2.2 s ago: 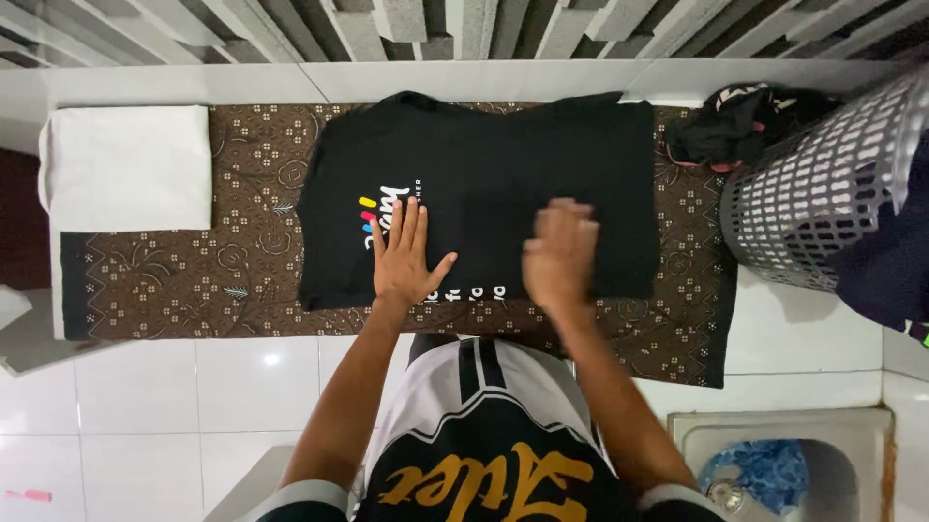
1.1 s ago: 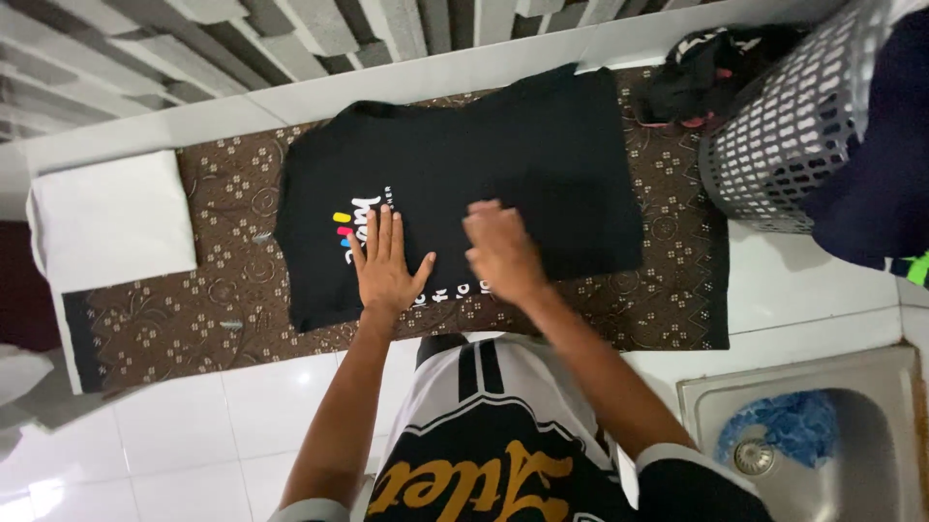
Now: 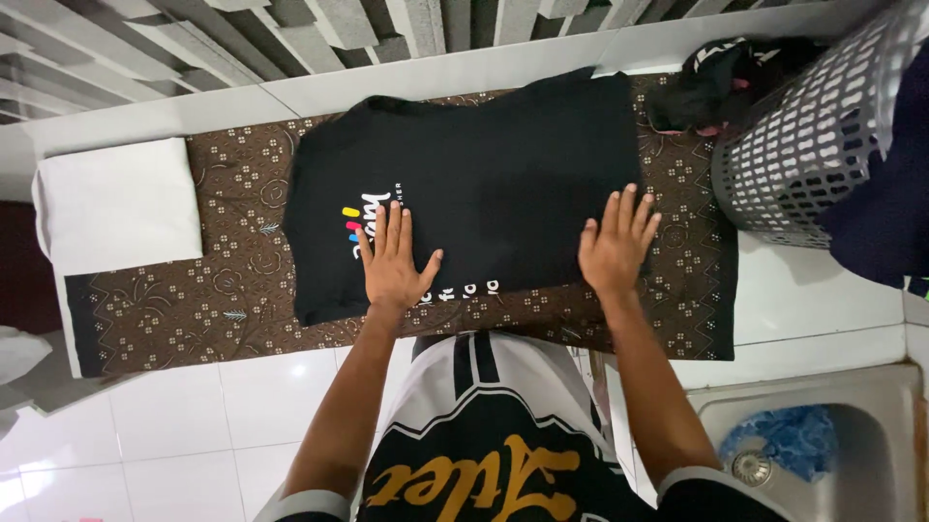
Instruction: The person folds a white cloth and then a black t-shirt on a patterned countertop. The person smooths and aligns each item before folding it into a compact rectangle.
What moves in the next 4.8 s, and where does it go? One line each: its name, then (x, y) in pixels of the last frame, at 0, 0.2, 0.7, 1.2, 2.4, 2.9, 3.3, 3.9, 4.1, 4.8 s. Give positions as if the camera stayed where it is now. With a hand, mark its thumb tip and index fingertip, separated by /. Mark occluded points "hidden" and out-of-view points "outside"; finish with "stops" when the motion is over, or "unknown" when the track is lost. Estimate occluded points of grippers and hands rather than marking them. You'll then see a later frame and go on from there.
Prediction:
black t-shirt: (464, 196) (464, 196) (464, 196) (464, 196) (464, 196) (464, 196) (464, 196) (464, 196) (464, 196) (489, 191)
left hand: (441, 252)/(407, 211) (442, 250)/(408, 210) (441, 252)/(410, 210) (420, 252)/(394, 215) (292, 317)/(286, 309) (399, 272)/(370, 238) (406, 279)/(368, 241) (390, 252)/(357, 234) (384, 216)/(354, 194) (362, 117)/(344, 103)
right hand: (589, 223)/(614, 193) (499, 239)/(509, 205) (560, 228)/(591, 196) (453, 257)/(450, 225) (397, 275)/(379, 249) (443, 255)/(436, 222) (510, 258)/(517, 223) (620, 210)/(659, 181) (628, 168)/(660, 125) (626, 89)/(638, 81)

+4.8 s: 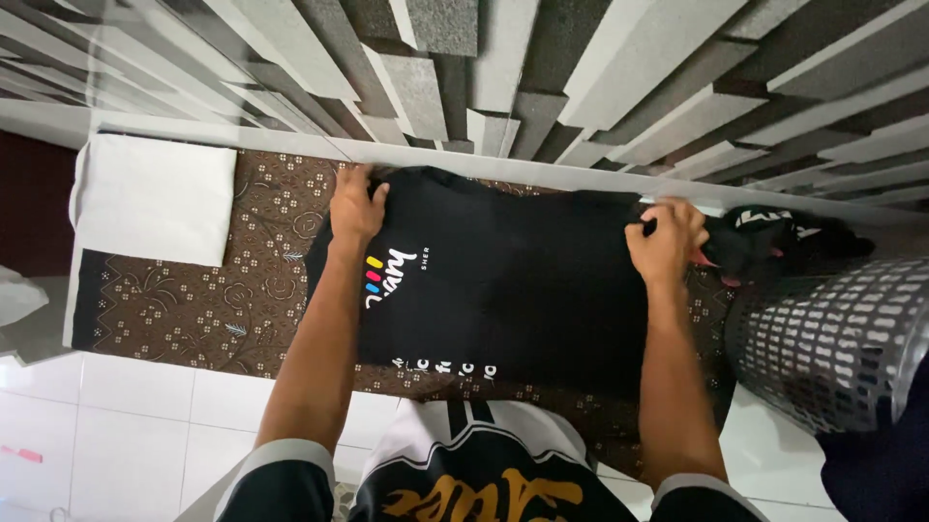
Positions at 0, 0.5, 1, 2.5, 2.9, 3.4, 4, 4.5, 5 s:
black t-shirt: (491, 278) (487, 291) (484, 297) (481, 311) (482, 309) (478, 306) (470, 309) (472, 309) (475, 304)
left hand: (387, 187)/(373, 170) (366, 217)/(364, 210) (448, 240)/(418, 209) (293, 350)/(251, 347) (352, 299)/(343, 298) (353, 340)/(319, 328) (334, 339)/(316, 330) (334, 356)/(320, 352) (350, 347)/(327, 344)
right hand: (636, 225)/(648, 222) (658, 259)/(664, 260) (632, 303)/(633, 290) (633, 339)/(628, 331) (634, 335)/(627, 323) (636, 336)/(630, 325) (632, 348)/(626, 338) stops

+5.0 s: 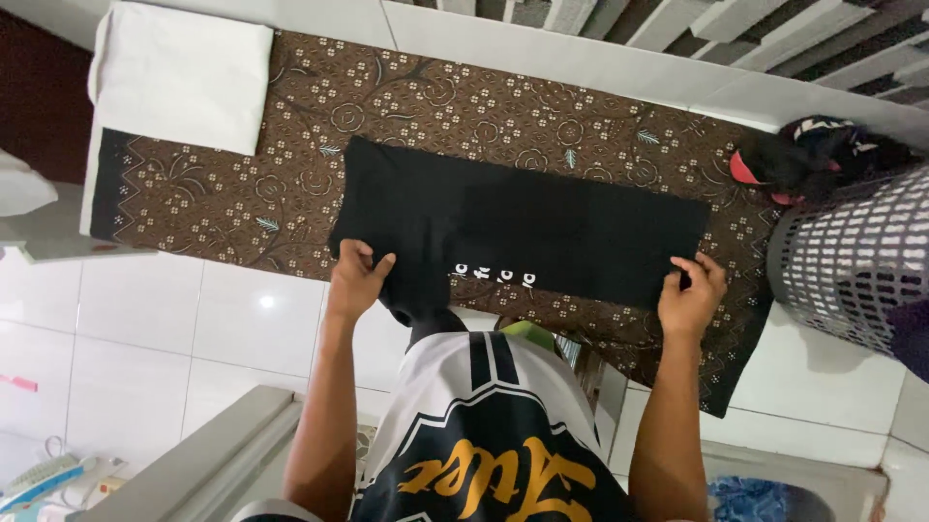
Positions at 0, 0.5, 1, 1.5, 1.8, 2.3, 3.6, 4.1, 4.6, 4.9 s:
left hand: (390, 258)/(367, 254) (380, 252)/(372, 248) (369, 154)/(346, 155) (367, 162)/(370, 143) (387, 174)/(373, 147) (382, 175)/(371, 149) (394, 168)/(391, 155) (518, 220)/(504, 170) (497, 234)/(502, 188) (448, 234)/(453, 216)
right hand: (675, 275)/(674, 262) (686, 281)/(687, 265) (684, 253)/(718, 248) (692, 265)/(713, 253) (695, 247)/(717, 241) (695, 236)/(711, 235) (659, 218)/(673, 199) (623, 210)/(648, 187) (616, 257)/(620, 222) (673, 274)/(679, 258)

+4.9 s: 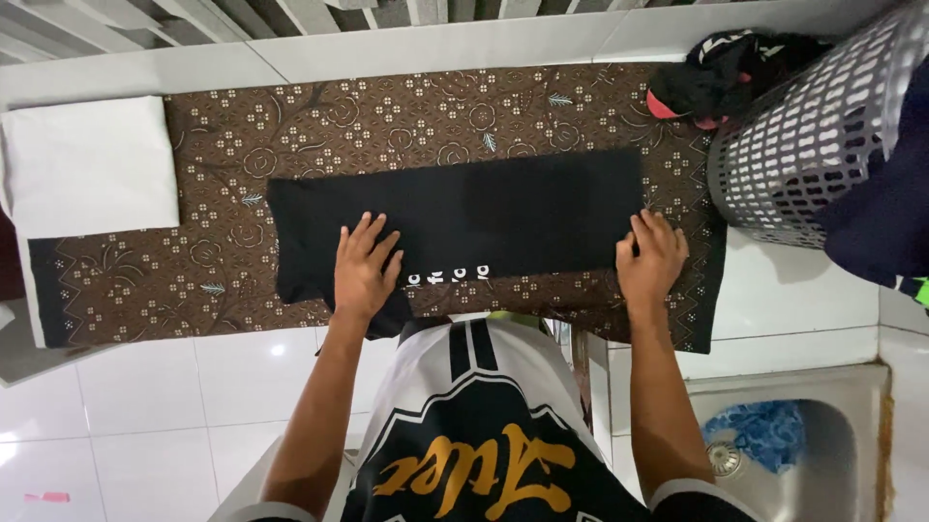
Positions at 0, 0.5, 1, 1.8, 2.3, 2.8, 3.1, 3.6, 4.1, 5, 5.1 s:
left hand: (399, 253)/(398, 235) (397, 249)/(398, 241) (416, 219)/(409, 194) (426, 215)/(403, 179) (426, 213)/(403, 178) (427, 212)/(406, 176) (425, 212)/(403, 175) (434, 217)/(406, 178) (306, 206)/(282, 179) (343, 216)/(328, 189) (385, 221)/(378, 188)
right hand: (631, 235)/(632, 218) (638, 237)/(633, 226) (548, 204)/(557, 177) (621, 168)/(635, 149) (629, 159)/(629, 148) (513, 205)/(514, 173) (627, 177)/(657, 151) (632, 237)/(627, 203) (553, 226)/(568, 188) (485, 201)/(501, 169) (420, 208)/(415, 168)

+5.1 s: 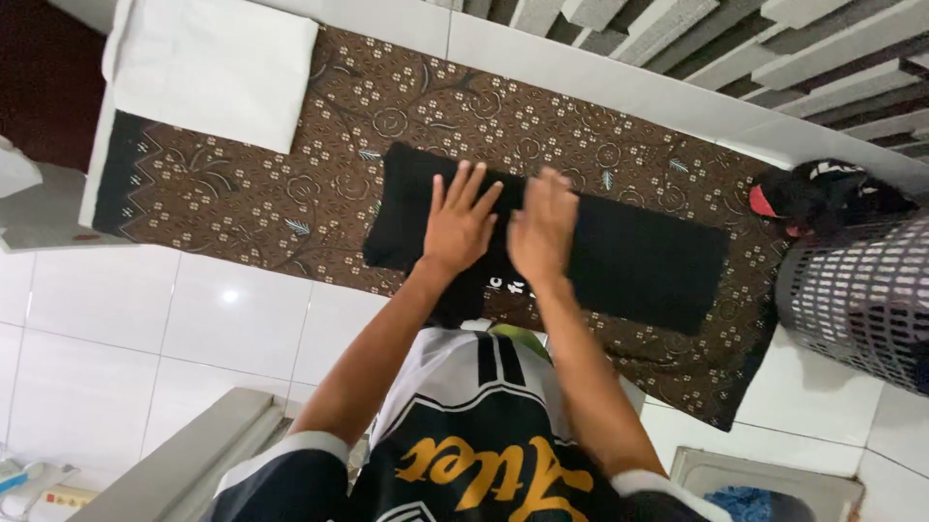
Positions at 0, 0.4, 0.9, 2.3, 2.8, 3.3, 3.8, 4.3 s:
black t-shirt: (549, 242) (542, 237) (548, 237) (555, 224) (554, 230) (550, 225) (569, 233) (575, 237)
left hand: (493, 218)/(501, 185) (494, 209)/(495, 172) (503, 214)/(502, 168) (457, 334)/(449, 320) (491, 303)/(488, 309) (487, 291)/(477, 299) (497, 376)/(485, 349) (545, 366)/(534, 357)
right hand: (520, 215)/(535, 177) (586, 227)/(626, 197) (689, 263)/(736, 251) (483, 300)/(474, 289) (485, 275)/(475, 264) (502, 304)/(501, 278) (564, 358)/(548, 346) (565, 336)/(551, 292)

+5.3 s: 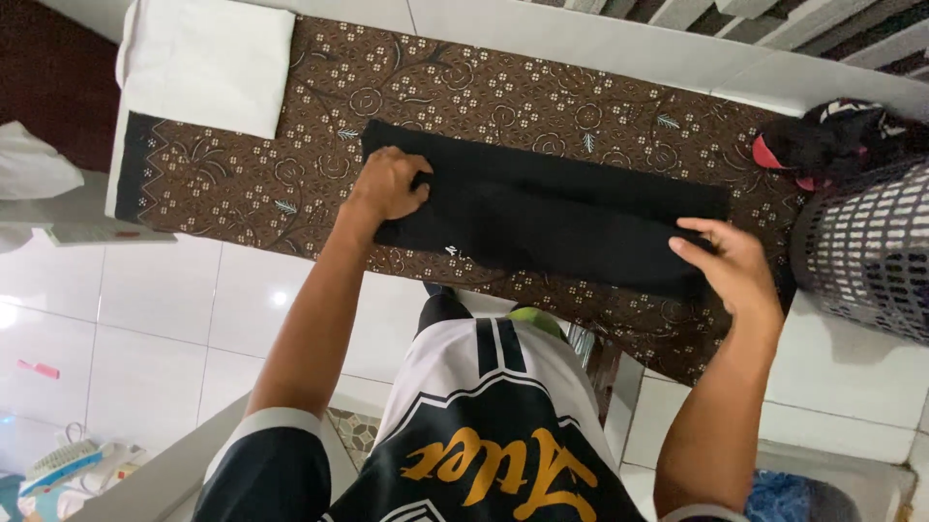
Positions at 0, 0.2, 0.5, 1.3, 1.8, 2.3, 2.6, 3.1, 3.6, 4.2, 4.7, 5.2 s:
left hand: (426, 186)/(429, 170) (427, 169)/(428, 166) (438, 192)/(424, 179) (434, 177)/(424, 165) (426, 162)/(422, 153) (473, 189)/(460, 166) (531, 227)/(531, 184) (465, 250)/(471, 205) (468, 257)/(470, 234) (475, 198)/(477, 193) (447, 238)/(457, 227) (443, 228)/(460, 213)
right hand: (674, 244)/(679, 221) (683, 232)/(686, 238) (677, 268)/(683, 240) (704, 245)/(712, 228) (713, 250)/(731, 228) (692, 238)/(710, 220) (553, 239)/(559, 207) (676, 272)/(679, 242) (668, 258)/(669, 254) (668, 235)/(671, 228) (670, 257)/(675, 240) (682, 240)/(680, 237)

